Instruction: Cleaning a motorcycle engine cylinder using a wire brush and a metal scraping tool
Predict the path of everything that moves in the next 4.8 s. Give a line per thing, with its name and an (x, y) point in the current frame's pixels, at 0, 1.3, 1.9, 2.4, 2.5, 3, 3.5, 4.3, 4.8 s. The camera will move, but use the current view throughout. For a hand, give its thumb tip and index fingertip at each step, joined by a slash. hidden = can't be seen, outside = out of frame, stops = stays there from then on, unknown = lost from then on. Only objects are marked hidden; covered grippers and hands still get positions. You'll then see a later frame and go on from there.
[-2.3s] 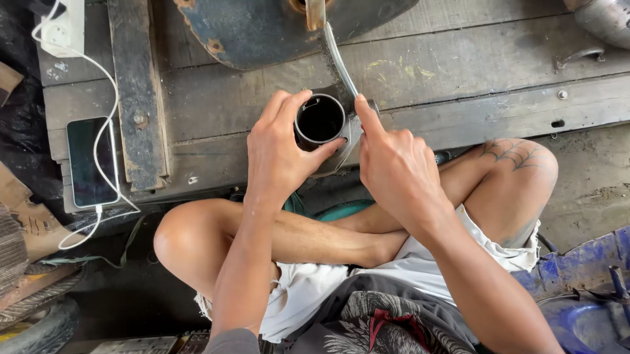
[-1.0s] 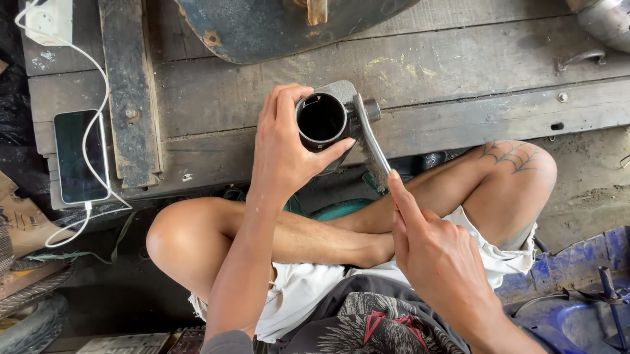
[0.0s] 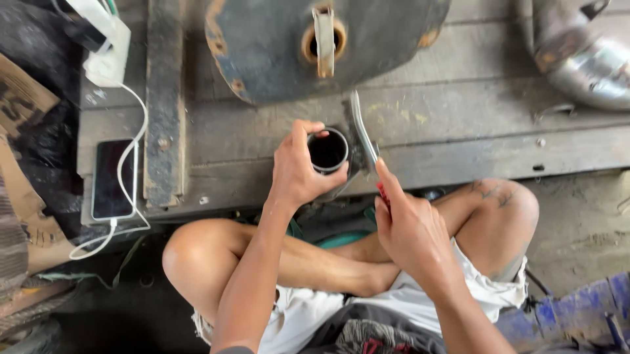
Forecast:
red-handled wire brush: (375, 165) (310, 153) (250, 141) (246, 146) (249, 147) (277, 141) (266, 144) (286, 142) (278, 138)
grey metal engine cylinder: (328, 157) (331, 156) (321, 153) (332, 170) (331, 173) (336, 173) (345, 165) stops
left hand: (348, 168)/(320, 131) (317, 158)/(322, 143) (256, 130)/(267, 133) (223, 130)/(253, 140) (224, 130)/(256, 142) (267, 119)/(289, 136) (212, 138)/(265, 130) (270, 135)/(279, 126) (192, 137)/(237, 153)
right hand: (380, 203)/(374, 165) (326, 244)/(335, 160) (305, 160)/(338, 115) (337, 188)/(320, 138) (341, 194)/(321, 147) (323, 197)/(374, 144) (336, 179)/(351, 128) (338, 127)/(333, 99) (322, 127)/(311, 122)

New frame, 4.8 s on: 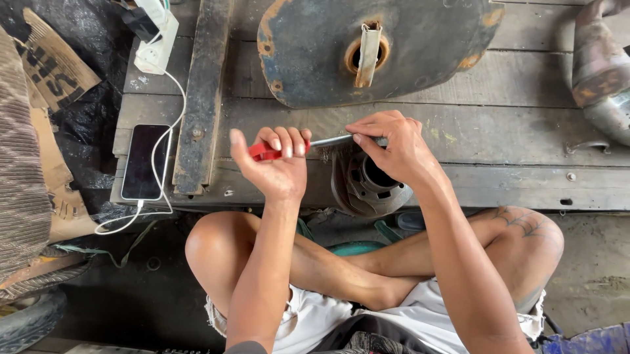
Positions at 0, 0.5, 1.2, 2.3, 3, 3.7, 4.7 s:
red-handled wire brush: (313, 144) (319, 146) (337, 144) (310, 152) (337, 143) (327, 139) (348, 135)
left hand: (233, 133)/(274, 154) (264, 140)/(283, 160) (286, 147)/(300, 162) (252, 149)/(269, 164) (281, 142)/(298, 159) (268, 130)/(284, 149) (294, 123)/(307, 142)
right hand: (357, 137)/(346, 131) (525, 211)/(533, 194) (545, 220)/(549, 211) (536, 214)/(537, 207) (442, 194)/(451, 175) (401, 133)/(401, 121) (416, 124)/(418, 125)

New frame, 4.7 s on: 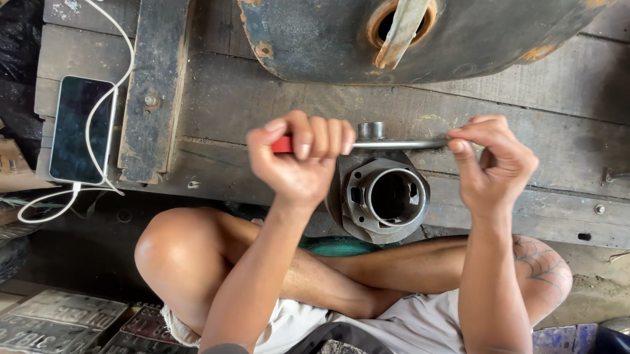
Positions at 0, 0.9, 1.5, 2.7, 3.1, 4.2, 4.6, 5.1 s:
red-handled wire brush: (356, 146) (348, 141) (356, 145) (317, 160) (463, 300) (443, 244) (446, 232) (447, 251)
left hand: (281, 126)/(298, 158) (269, 120)/(288, 151) (282, 123)/(297, 152) (200, 186)/(257, 206) outside (422, 234)/(412, 179) stops
right hand: (450, 139)/(451, 138) (443, 134)/(442, 134) (449, 141)/(446, 141) outside (486, 320)/(466, 256) (438, 246)/(463, 200) (448, 231)/(455, 190) (445, 252)/(454, 208)

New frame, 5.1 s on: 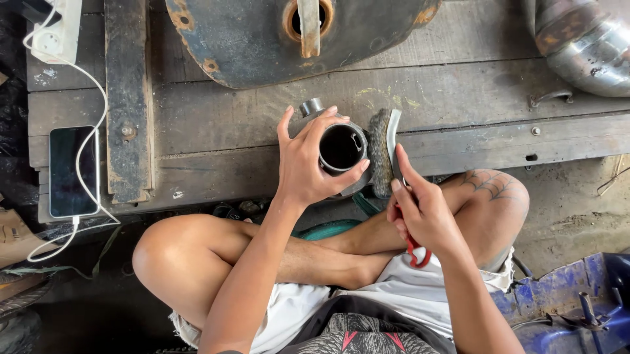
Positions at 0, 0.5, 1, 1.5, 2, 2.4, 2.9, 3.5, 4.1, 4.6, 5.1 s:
red-handled wire brush: (400, 183) (392, 146) (393, 165) (389, 144) (391, 156) (392, 157) (392, 165) (387, 186) (387, 186) (392, 181) (392, 192)
left hand: (368, 165)/(345, 128) (367, 166)/(344, 131) (367, 165)/(343, 132) (367, 163)/(342, 130) (368, 160)/(342, 129) (369, 162)/(343, 130) (369, 154)/(336, 128) (352, 175)/(326, 136) (361, 230)/(353, 230) (355, 244)/(354, 245) (351, 179)/(339, 95)
right hand: (397, 184)/(395, 146) (389, 145)/(391, 110) (389, 165)/(395, 128) (389, 141)/(393, 111) (387, 155)/(394, 117) (390, 157)/(396, 123) (387, 171)/(401, 134) (385, 187)/(394, 146) (386, 188)/(395, 151) (388, 183)/(395, 146) (388, 191)/(396, 148)

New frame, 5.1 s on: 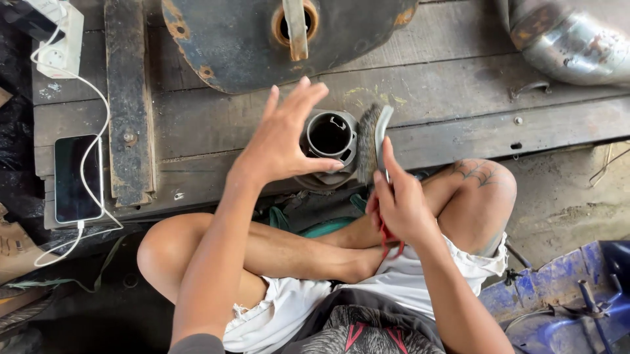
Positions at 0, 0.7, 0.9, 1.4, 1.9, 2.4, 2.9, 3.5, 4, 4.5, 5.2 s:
red-handled wire brush: (382, 179) (386, 185) (383, 178) (380, 199) (380, 207) (387, 148) (374, 121) (383, 164) (400, 191) (374, 126) (400, 196)
left hand: (342, 168)/(326, 90) (351, 159)/(312, 122) (351, 156)/(311, 119) (352, 151)/(309, 121) (350, 151)/(308, 122) (352, 149)/(308, 124) (349, 155)/(314, 122) stops
right hand: (378, 178)/(383, 138) (380, 189)/(378, 150) (379, 181)/(379, 144) (378, 198)/(379, 160) (378, 206)/(378, 168) (385, 148)/(367, 117) (371, 121)/(354, 99) (384, 166)/(378, 133) (398, 187)/(384, 155) (372, 125)/(357, 98) (400, 198)/(386, 166)

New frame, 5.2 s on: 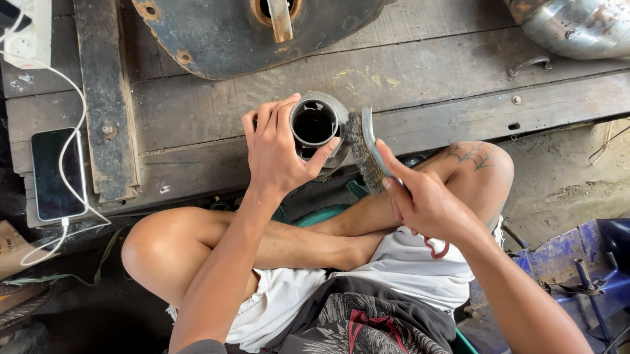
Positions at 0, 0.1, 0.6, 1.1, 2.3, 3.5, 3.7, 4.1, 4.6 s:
red-handled wire brush: (392, 182) (395, 172) (363, 107) (381, 185) (384, 163) (363, 120) (359, 106) (374, 184) (370, 191)
right hand: (392, 184)/(377, 151) (390, 169)/(374, 136) (361, 107)/(346, 77) (381, 185)/(372, 149) (374, 162)/(363, 125) (363, 121)/(347, 90) (356, 108)/(344, 78) (374, 189)/(371, 150) (370, 194)/(369, 157)

